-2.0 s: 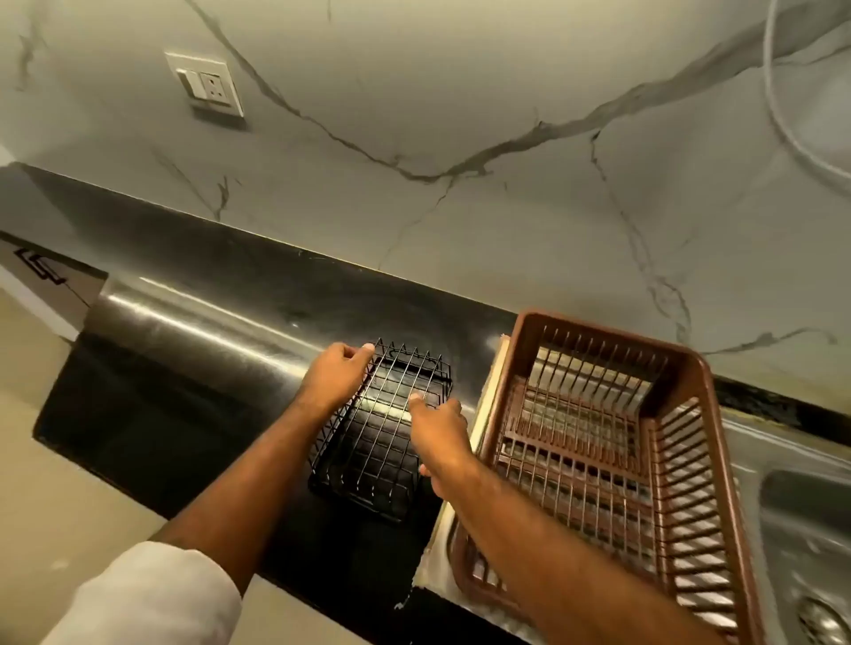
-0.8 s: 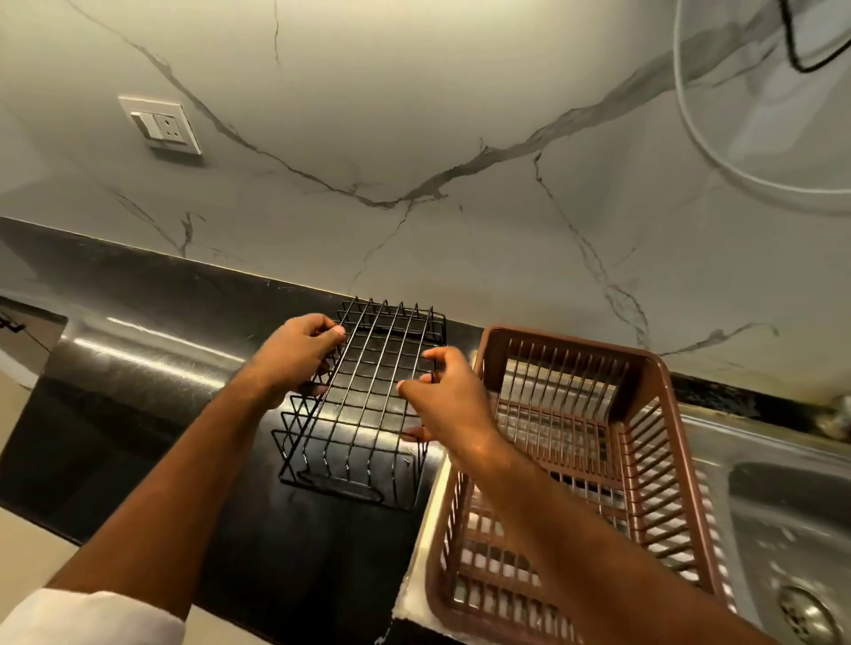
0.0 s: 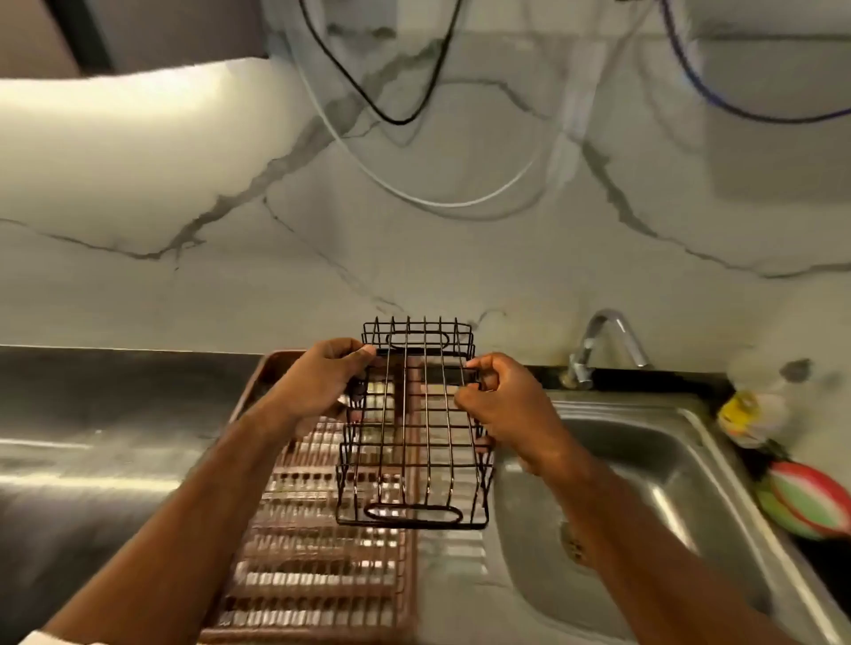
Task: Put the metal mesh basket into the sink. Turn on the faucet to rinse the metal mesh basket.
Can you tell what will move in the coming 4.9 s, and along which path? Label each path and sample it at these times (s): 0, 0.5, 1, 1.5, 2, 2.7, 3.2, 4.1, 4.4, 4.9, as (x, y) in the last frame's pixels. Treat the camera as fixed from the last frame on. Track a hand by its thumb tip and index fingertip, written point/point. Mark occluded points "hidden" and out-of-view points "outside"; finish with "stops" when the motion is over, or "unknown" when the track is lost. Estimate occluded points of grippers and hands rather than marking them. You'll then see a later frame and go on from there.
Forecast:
black wire mesh basket: (416, 423) (593, 479) (626, 506) (606, 529) (593, 527) (590, 530) (590, 530) (590, 530) (590, 530) (593, 515)
left hand: (373, 347)/(381, 364) (538, 395)/(541, 418) (585, 445)/(587, 454) (568, 473)/(570, 490) (557, 480)/(562, 491) (570, 414)/(562, 418) (584, 367)/(581, 364) (554, 406)/(552, 421) (547, 478)/(545, 485) (556, 465)/(561, 485)
right hand: (455, 389)/(464, 364) (628, 456)/(627, 423) (654, 502)/(648, 471) (633, 528)/(628, 498) (624, 532)/(617, 502) (626, 476)/(628, 472) (614, 412)/(612, 410) (598, 428)/(594, 427) (610, 483)/(613, 487) (605, 470)/(605, 471)

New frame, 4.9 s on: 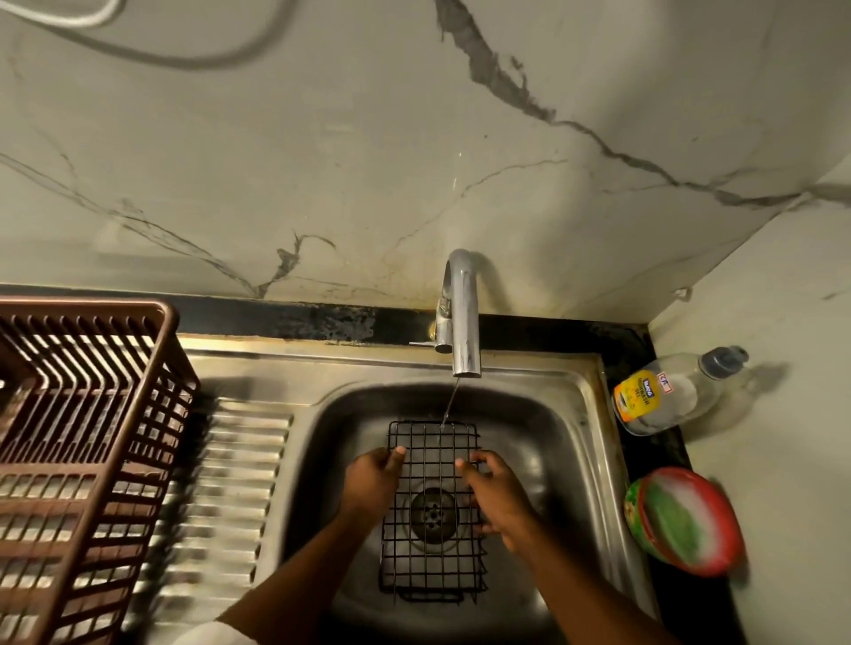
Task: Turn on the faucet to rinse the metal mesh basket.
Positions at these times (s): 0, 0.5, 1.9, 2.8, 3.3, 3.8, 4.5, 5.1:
black wire mesh basket: (433, 509) (447, 482) (473, 477) (470, 482) (465, 464) (468, 467) (437, 471) (463, 454)
left hand: (401, 447)/(403, 471) (400, 434)/(397, 457) (452, 363)/(451, 387) (476, 386)/(461, 364) (463, 363)/(462, 356) (473, 367)/(464, 399) (427, 352)/(429, 395) (442, 350)/(444, 391)
right hand: (457, 458)/(464, 453) (521, 398)/(495, 415) (511, 412)/(489, 423) (495, 411)/(471, 411) (501, 429)/(490, 452) (476, 408)/(469, 433) (436, 368)/(425, 394) (470, 376)/(468, 407)

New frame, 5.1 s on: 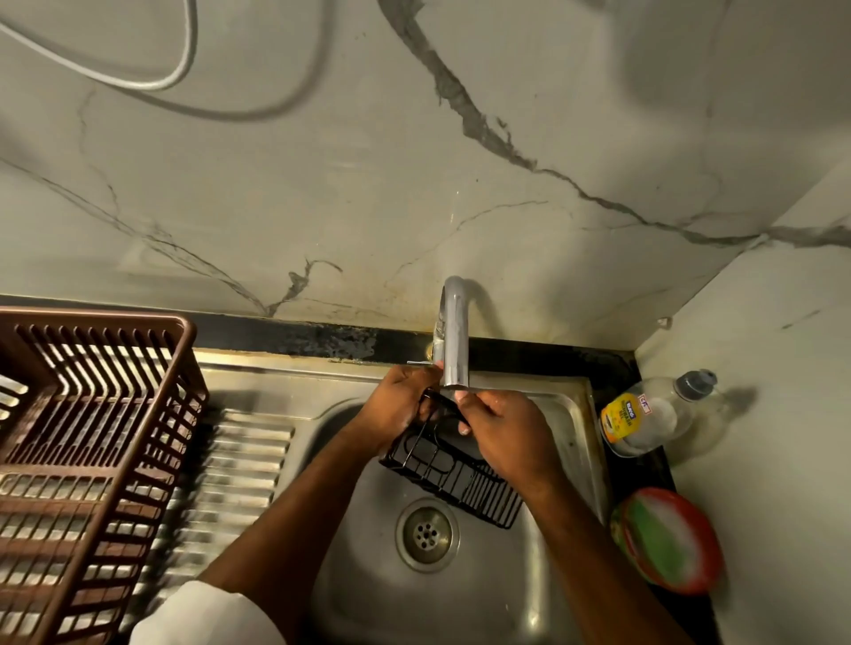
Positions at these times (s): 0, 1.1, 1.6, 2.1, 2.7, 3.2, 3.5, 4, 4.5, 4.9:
black wire mesh basket: (452, 464) (463, 489) (484, 477) (478, 480) (493, 484) (494, 476) (492, 479) (487, 498) (486, 494) (495, 501)
left hand: (435, 367)/(437, 404) (474, 396)/(483, 408) (478, 386)/(498, 407) (486, 378)/(502, 389) (462, 389)/(474, 401) (482, 377)/(493, 389) (450, 388)/(450, 387) (482, 386)/(457, 382) (446, 378)/(463, 391) (503, 373)/(511, 371)
right hand: (461, 391)/(458, 419) (493, 391)/(487, 433) (520, 404)/(516, 452) (518, 394)/(517, 445) (563, 409)/(555, 459) (571, 414)/(553, 456) (592, 421)/(569, 469) (491, 425)/(490, 454) (506, 415)/(507, 448) (510, 419)/(515, 442)

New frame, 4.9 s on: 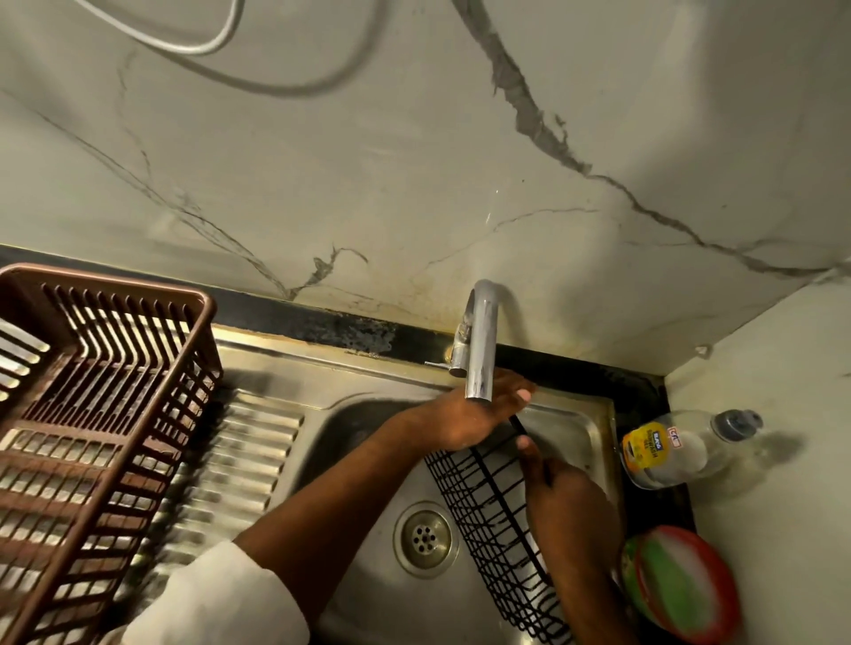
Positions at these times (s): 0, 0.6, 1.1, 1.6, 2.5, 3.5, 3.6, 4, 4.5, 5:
black wire mesh basket: (505, 523) (506, 517) (509, 520) (507, 478) (485, 504) (499, 495) (503, 497) (511, 499) (519, 513) (517, 503)
left hand: (528, 389)/(536, 387) (484, 387)/(488, 395) (513, 375)/(515, 393) (481, 365)/(481, 400) (514, 396)/(522, 404) (472, 395)/(475, 396) (473, 390)/(475, 398) (535, 393)/(553, 411) (530, 403)/(546, 412) (465, 386)/(464, 401)
right hand: (531, 438)/(532, 462) (564, 463)/(573, 539) (577, 473)/(579, 545) (603, 440)/(559, 455) (521, 392)/(504, 432) (558, 410)/(558, 470) (571, 416)/(574, 479) (571, 427)/(572, 492) (599, 425)/(596, 489) (634, 465)/(617, 491)

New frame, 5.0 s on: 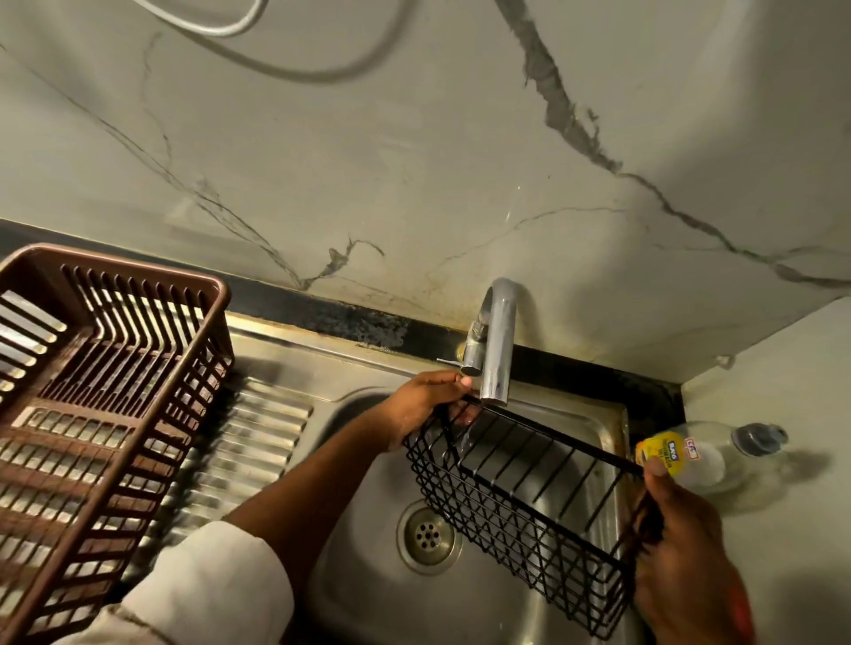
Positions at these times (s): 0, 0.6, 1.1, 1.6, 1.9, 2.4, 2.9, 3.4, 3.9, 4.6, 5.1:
black wire mesh basket: (528, 508) (514, 526) (514, 515) (525, 515) (520, 517) (515, 534) (516, 525) (518, 517) (513, 490) (494, 489) (479, 489)
left hand: (478, 386)/(476, 401) (544, 416)/(518, 429) (534, 356)/(521, 383) (530, 374)/(550, 380) (517, 386)/(530, 391) (548, 405)/(566, 406) (508, 395)/(507, 402) (505, 388)/(516, 386) (513, 383)/(503, 386) (484, 404)/(494, 414) (505, 394)/(520, 379)
right hand: (654, 477)/(632, 501) (530, 431)/(520, 469) (547, 414)/(551, 479) (563, 418)/(564, 478) (551, 426)/(560, 490) (546, 441)/(541, 483) (567, 445)/(571, 521) (585, 431)/(571, 506) (618, 479)/(569, 484) (548, 414)/(570, 480) (515, 402)/(532, 464)

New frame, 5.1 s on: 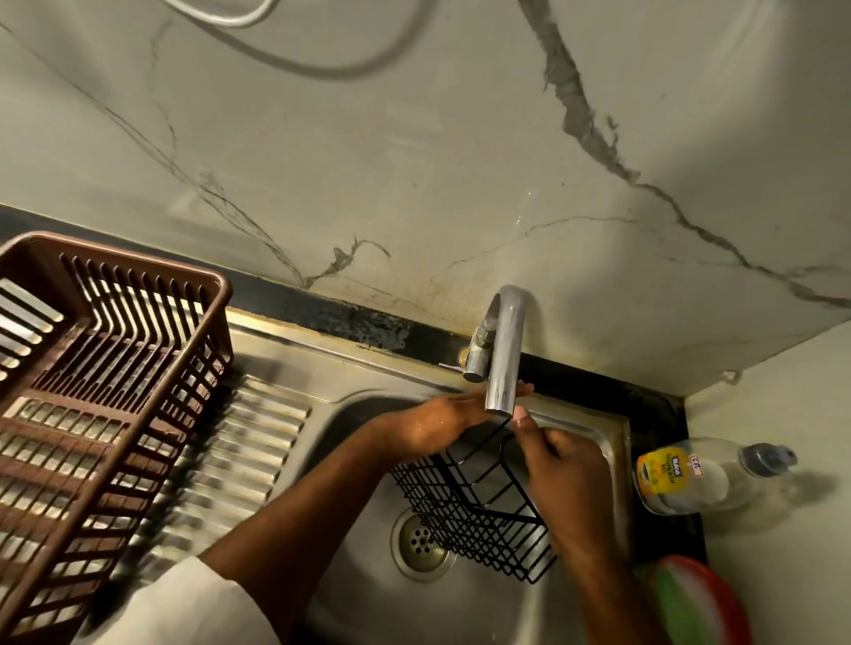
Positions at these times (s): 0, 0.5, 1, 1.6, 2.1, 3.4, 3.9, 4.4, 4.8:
black wire mesh basket: (479, 500) (508, 502) (530, 524) (537, 544) (541, 526) (496, 542) (496, 534) (516, 536) (502, 560)
left hand: (509, 404)/(524, 388) (511, 406)/(521, 399) (490, 409)/(493, 405) (522, 415)/(536, 419) (477, 384)/(482, 401) (539, 400)/(523, 418) (495, 406)/(502, 413) (501, 398)/(503, 398) (540, 407)/(538, 441)
right hand: (519, 413)/(535, 477) (567, 424)/(568, 485) (605, 455)/(606, 527) (607, 479)/(614, 559) (690, 509)/(626, 496) (534, 416)/(512, 452) (546, 423)/(536, 492) (560, 418)/(556, 493) (562, 413)/(533, 471)

